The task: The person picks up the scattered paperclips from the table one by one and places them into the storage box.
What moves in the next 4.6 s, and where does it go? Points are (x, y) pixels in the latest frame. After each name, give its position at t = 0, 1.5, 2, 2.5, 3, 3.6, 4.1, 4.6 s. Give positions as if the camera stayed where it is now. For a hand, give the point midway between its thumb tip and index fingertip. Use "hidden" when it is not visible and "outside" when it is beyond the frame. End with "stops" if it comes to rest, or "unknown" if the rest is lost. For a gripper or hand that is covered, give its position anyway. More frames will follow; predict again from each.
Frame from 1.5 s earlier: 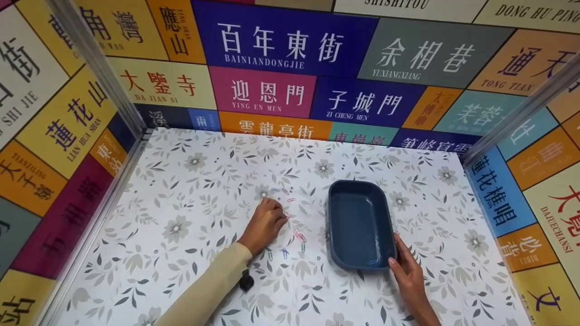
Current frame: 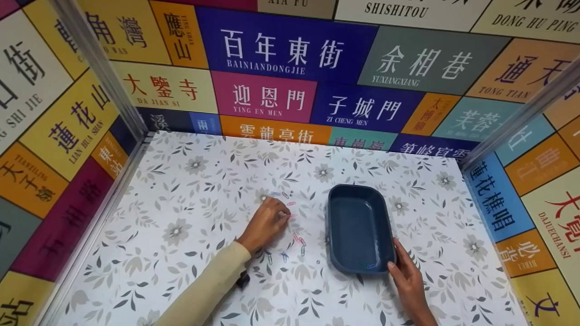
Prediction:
pink paperclip: (290, 216) (328, 222) (341, 230) (356, 238) (367, 243) (376, 250) (382, 254) (384, 262)
left hand: (295, 212) (333, 218) (344, 225) (359, 233) (369, 238) (376, 243) (382, 245) (384, 250)

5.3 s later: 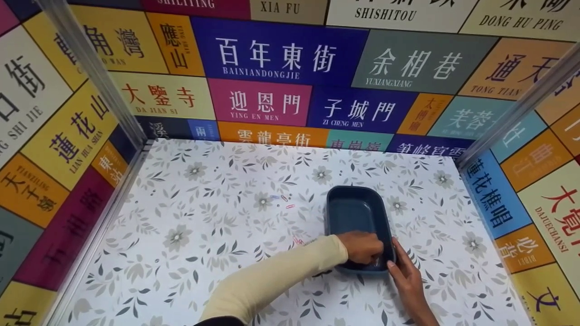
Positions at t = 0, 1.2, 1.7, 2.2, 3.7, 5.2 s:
left hand: (376, 257) (375, 240) (363, 227) (340, 213) (290, 199) (281, 196)

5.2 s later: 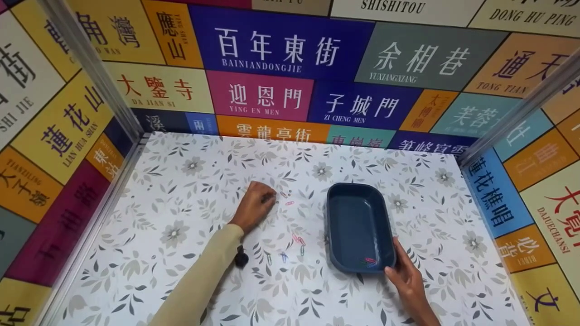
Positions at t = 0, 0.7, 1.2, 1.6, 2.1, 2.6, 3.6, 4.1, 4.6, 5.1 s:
blue paperclip: (275, 194) (274, 193) hidden hidden hidden (272, 197) (290, 196) (304, 200) (322, 210) (337, 215)
left hand: (281, 192) (279, 191) (278, 192) (277, 192) (276, 191) (274, 193) (293, 193) (307, 196) (325, 205) (339, 210)

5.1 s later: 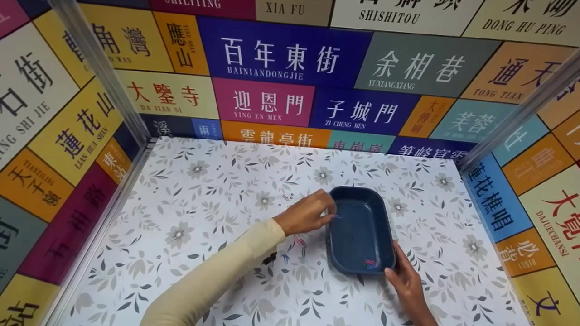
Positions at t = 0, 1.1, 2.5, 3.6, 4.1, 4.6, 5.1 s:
blue paperclip: (337, 216) (361, 232) (373, 246) hidden (365, 256) stops
left hand: (339, 212) (362, 226) (374, 243) (375, 242) (379, 226) (368, 212) (350, 205)

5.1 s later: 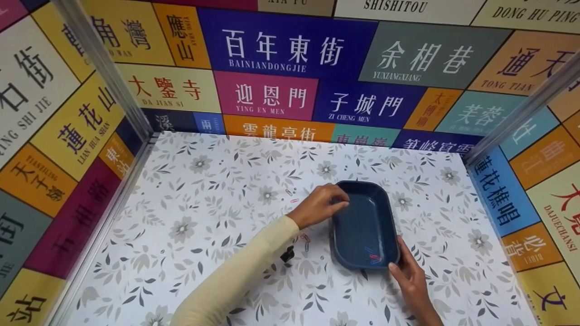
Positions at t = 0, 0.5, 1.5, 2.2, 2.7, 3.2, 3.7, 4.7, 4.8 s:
left hand: (354, 199) (336, 198) (311, 195) (303, 193) (299, 198) stops

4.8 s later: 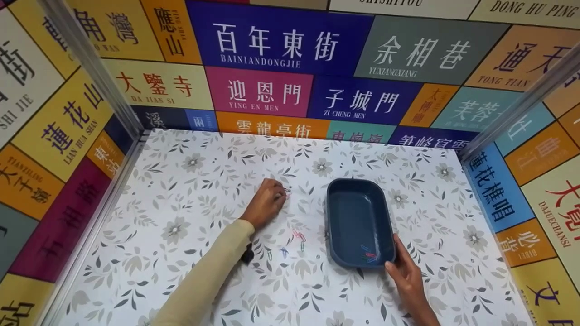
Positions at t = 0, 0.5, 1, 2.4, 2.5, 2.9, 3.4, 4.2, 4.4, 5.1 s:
pink paperclip: (288, 193) (296, 195) (315, 200) (353, 221) (355, 221) (364, 229) (369, 237) (371, 246) stops
left hand: (291, 193) (299, 193) (318, 198) (354, 216) (355, 217) (364, 224) (371, 233) (374, 238) stops

